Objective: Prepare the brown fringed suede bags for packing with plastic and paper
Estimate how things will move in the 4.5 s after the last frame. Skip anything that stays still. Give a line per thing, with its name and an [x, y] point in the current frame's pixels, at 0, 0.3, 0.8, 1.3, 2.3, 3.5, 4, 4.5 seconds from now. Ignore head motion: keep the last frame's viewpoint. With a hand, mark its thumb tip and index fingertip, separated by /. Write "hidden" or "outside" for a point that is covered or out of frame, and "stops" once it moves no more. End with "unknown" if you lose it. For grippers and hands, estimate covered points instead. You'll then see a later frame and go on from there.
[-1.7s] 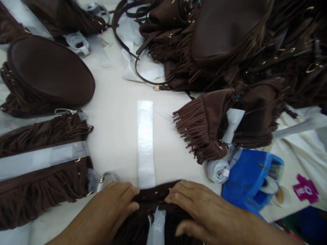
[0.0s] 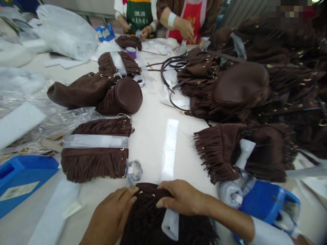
brown fringed suede bag: [161, 223] [167, 222] [166, 231] [168, 218] [165, 217] [167, 223] [164, 225] [164, 221]
left hand: [132, 198]/[138, 189] [129, 220]/[141, 210] [153, 203]/[162, 197] [160, 207]/[159, 202] [147, 217]/[151, 211] [146, 222]/[153, 224] [150, 239]/outside [145, 201]/[149, 199]
right hand: [162, 201]/[160, 194] [159, 200]/[158, 196] outside/[159, 211] [182, 221]/[181, 228] [182, 211]/[176, 212] [182, 210]/[176, 209] [180, 214]/[175, 213] [177, 211]/[171, 203]

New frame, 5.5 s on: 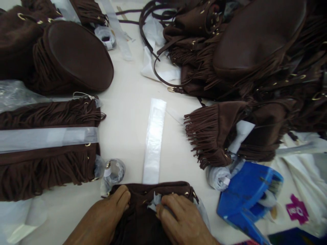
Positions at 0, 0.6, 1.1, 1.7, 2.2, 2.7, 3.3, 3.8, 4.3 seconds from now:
brown fringed suede bag: [148, 221] [140, 222] [153, 219] [142, 222] [148, 220] [150, 231] [165, 221] [163, 223] [165, 225]
left hand: [116, 203]/[129, 200] [117, 207]/[127, 206] [126, 202]/[132, 196] [113, 214]/[115, 196] [118, 216]/[124, 205] [115, 210]/[122, 212] [147, 205]/[159, 199] [151, 213]/[158, 216] [155, 207]/[165, 208]
right hand: [161, 217]/[159, 212] [152, 216]/[142, 201] [176, 201]/[165, 193] [144, 203]/[141, 194] [133, 198]/[127, 199] [125, 197]/[125, 194] [178, 203]/[176, 203] [176, 208]/[168, 209] [173, 204]/[173, 204]

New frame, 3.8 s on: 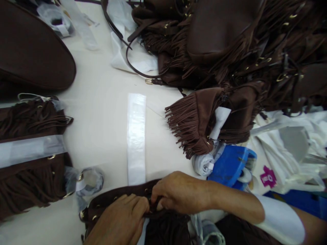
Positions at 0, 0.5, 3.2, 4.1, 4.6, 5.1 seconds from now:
brown fringed suede bag: [151, 223] [153, 224] [161, 210] [162, 218] [164, 220] [163, 214]
left hand: [137, 216]/[146, 217] [141, 209]/[153, 207] [168, 189]/[174, 193] [178, 193]/[177, 189] [178, 192]/[176, 192] [167, 183]/[172, 183]
right hand: [162, 205]/[155, 208] [160, 201]/[161, 200] [180, 207]/[173, 203] [186, 204]/[178, 205] [185, 202]/[177, 204] [188, 205]/[179, 206]

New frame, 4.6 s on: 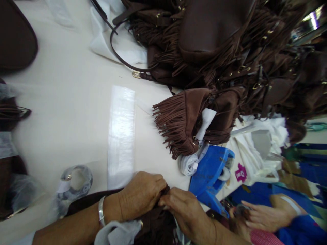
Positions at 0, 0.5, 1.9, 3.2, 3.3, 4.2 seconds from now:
brown fringed suede bag: [146, 228] [145, 221] [143, 217] [132, 224] [131, 225] [120, 226]
left hand: [162, 195]/[160, 194] [151, 186]/[157, 185] [130, 195]/[143, 187] [94, 206]/[104, 205] [95, 205]/[102, 199] [70, 228]/[82, 216]
right hand: [169, 206]/[160, 209] [172, 209]/[163, 210] [170, 206]/[163, 203] [155, 183]/[152, 182] [155, 184]/[152, 182] [156, 205]/[160, 200]

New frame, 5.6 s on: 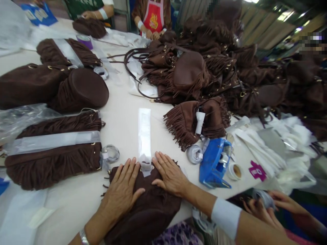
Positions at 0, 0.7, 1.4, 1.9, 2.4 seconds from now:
brown fringed suede bag: [143, 203] [146, 212] [151, 208] [147, 194] [145, 192]
left hand: [144, 188]/[140, 164] [139, 194]/[140, 173] [146, 238]/[151, 213] [153, 217]/[158, 203] [146, 217]/[155, 202]
right hand: [153, 185]/[153, 160] [157, 189]/[156, 166] [199, 204]/[192, 186] [173, 178]/[166, 166] [180, 178]/[175, 173]

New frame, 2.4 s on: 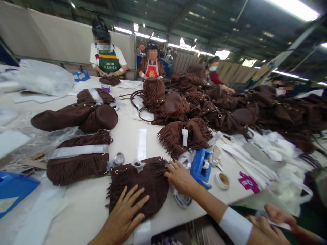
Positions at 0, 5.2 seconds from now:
right hand: [168, 177]/[164, 175] outside

